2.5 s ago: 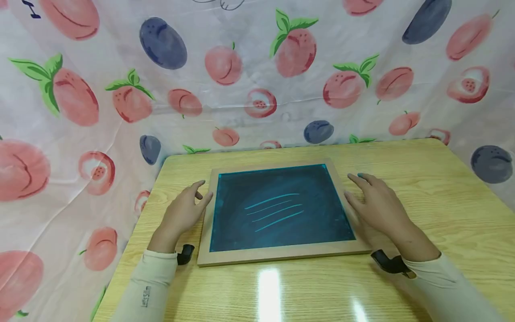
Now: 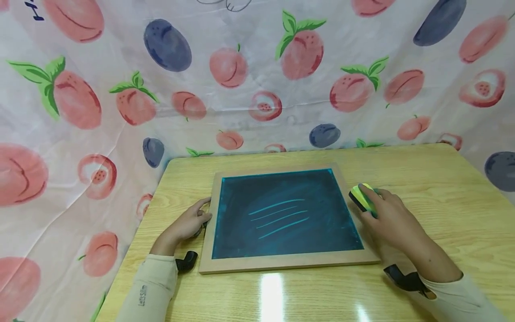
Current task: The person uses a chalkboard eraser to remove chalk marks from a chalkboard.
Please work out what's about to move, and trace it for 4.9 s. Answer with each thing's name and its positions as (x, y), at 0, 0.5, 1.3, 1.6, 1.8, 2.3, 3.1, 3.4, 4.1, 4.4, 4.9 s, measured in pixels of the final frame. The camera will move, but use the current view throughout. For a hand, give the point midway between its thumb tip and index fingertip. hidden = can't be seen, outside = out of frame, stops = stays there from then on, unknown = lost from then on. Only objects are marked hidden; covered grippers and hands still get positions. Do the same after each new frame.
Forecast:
yellow-green chalkboard eraser: (364, 199) (338, 211) (331, 215) (327, 215) (323, 216) (305, 229) (293, 239) (293, 238) (314, 219) (324, 214) (324, 215)
right hand: (362, 197) (337, 214) (330, 221) (326, 221) (322, 223) (305, 239) (295, 249) (295, 250) (314, 229) (323, 223) (322, 225)

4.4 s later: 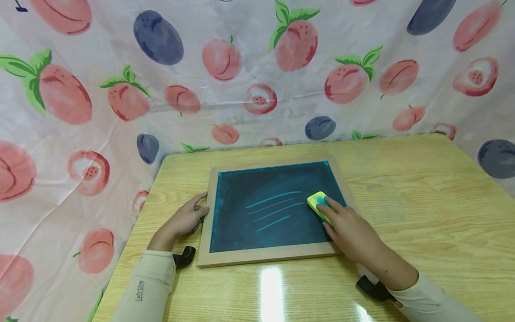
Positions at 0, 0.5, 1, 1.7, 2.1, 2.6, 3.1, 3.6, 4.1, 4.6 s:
yellow-green chalkboard eraser: (320, 206) (320, 207) (302, 216) (271, 234) (272, 233) (290, 219) (299, 215) (291, 217) (266, 229) (263, 232)
right hand: (320, 215) (319, 217) (301, 227) (274, 249) (275, 247) (290, 231) (299, 226) (291, 230) (268, 242) (265, 245)

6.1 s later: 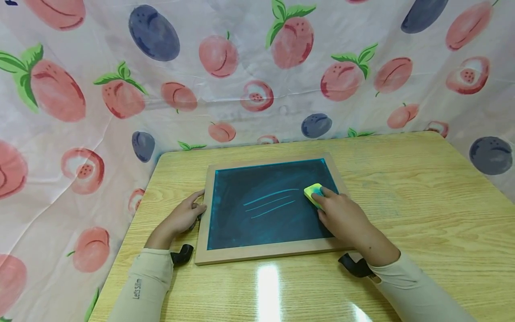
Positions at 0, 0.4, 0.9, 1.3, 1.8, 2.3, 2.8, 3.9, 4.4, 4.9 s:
yellow-green chalkboard eraser: (317, 196) (307, 199) (278, 218) (265, 231) (275, 217) (309, 197) (308, 198) (244, 231) (242, 232) (272, 213)
right hand: (315, 203) (304, 209) (280, 229) (269, 243) (278, 228) (307, 207) (306, 208) (246, 242) (246, 244) (275, 222)

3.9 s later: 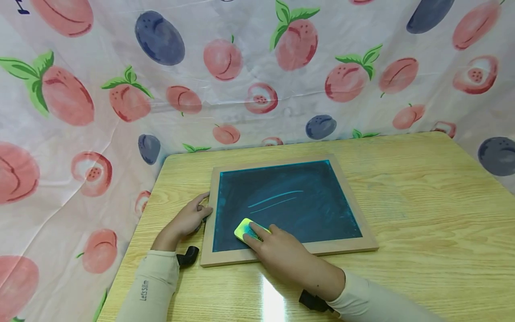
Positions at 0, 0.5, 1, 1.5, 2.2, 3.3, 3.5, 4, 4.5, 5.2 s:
yellow-green chalkboard eraser: (249, 233) (247, 233) (277, 215) (306, 198) (293, 201) (247, 231) (247, 230) (269, 211) (290, 199) (259, 214)
right hand: (252, 244) (251, 246) (279, 224) (304, 207) (292, 210) (250, 243) (251, 242) (271, 221) (290, 208) (260, 225)

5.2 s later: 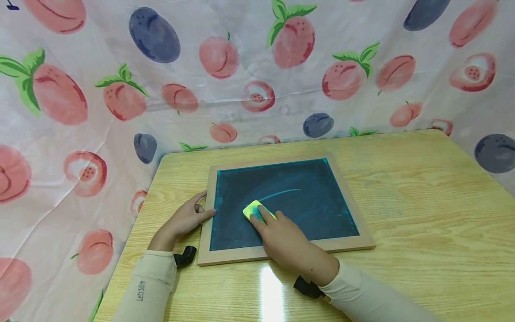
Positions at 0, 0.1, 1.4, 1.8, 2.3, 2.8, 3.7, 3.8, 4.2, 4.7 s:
yellow-green chalkboard eraser: (256, 214) (248, 218) (301, 193) (318, 186) (306, 188) (268, 206) (247, 223) (247, 223) (258, 212) (292, 189)
right hand: (257, 224) (250, 230) (300, 201) (317, 193) (305, 195) (270, 215) (252, 235) (252, 235) (262, 223) (291, 198)

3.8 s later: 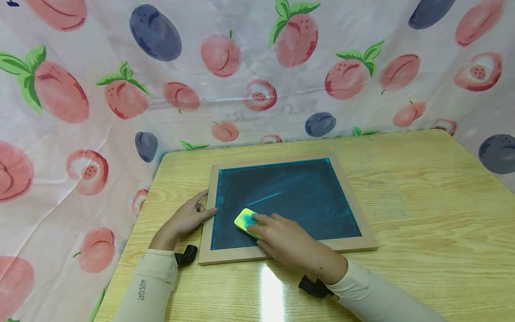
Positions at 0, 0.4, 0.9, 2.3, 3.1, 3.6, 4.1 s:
yellow-green chalkboard eraser: (249, 223) (259, 212) (293, 189) (251, 221) (257, 212) (292, 189) (292, 189)
right hand: (253, 235) (263, 223) (293, 198) (256, 234) (261, 224) (290, 200) (291, 198)

